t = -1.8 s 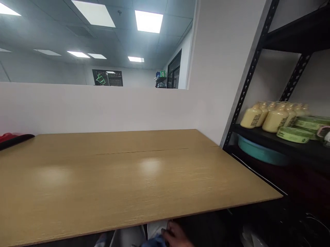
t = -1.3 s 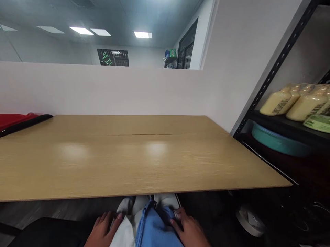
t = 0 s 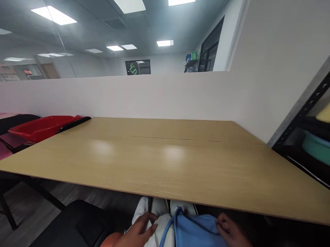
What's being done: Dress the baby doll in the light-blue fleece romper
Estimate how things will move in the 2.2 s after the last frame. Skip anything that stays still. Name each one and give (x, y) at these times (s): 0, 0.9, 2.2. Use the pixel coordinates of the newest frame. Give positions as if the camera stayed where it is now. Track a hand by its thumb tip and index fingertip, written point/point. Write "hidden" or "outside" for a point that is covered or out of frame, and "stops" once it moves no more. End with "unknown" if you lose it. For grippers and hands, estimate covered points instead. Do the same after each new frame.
baby doll in white outfit: (159, 233) (153, 245) outside
light-blue fleece romper: (195, 231) outside outside
right hand: (214, 222)/(221, 231) (203, 238)/(206, 243) (309, 237)/(313, 242)

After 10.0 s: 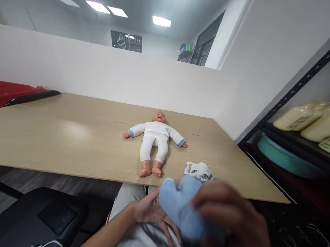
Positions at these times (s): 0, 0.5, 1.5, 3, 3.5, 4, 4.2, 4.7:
light-blue fleece romper: (188, 202) (177, 197) (162, 189) (145, 190) (142, 195) (138, 194) (140, 196) (149, 182)
right hand: (200, 215)/(197, 215) (178, 227)/(179, 191) (160, 188)/(164, 181) (147, 215)/(138, 190) (142, 184)/(147, 166) (139, 206)/(131, 194) (143, 185)/(138, 182) (154, 177)/(158, 168)

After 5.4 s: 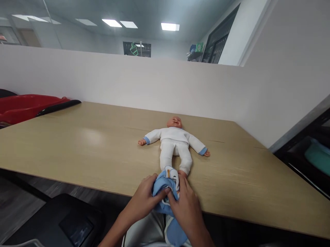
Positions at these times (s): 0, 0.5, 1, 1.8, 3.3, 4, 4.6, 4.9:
light-blue fleece romper: (168, 196) (173, 199) (172, 194) (180, 188) (190, 207) (188, 197) (190, 196) (194, 199)
left hand: (169, 190)/(163, 188) (163, 180)/(165, 174) (156, 170)/(160, 164) (173, 174)/(172, 159) (188, 210)/(186, 201) (194, 190)/(185, 192) (188, 196)/(180, 195) (193, 200)/(191, 185)
right hand: (172, 189)/(176, 173) (178, 188)/(174, 172) (179, 183)/(174, 170) (182, 174)/(181, 169) (198, 187)/(189, 184) (197, 190)/(188, 178) (198, 192)/(197, 188) (204, 203)/(203, 194)

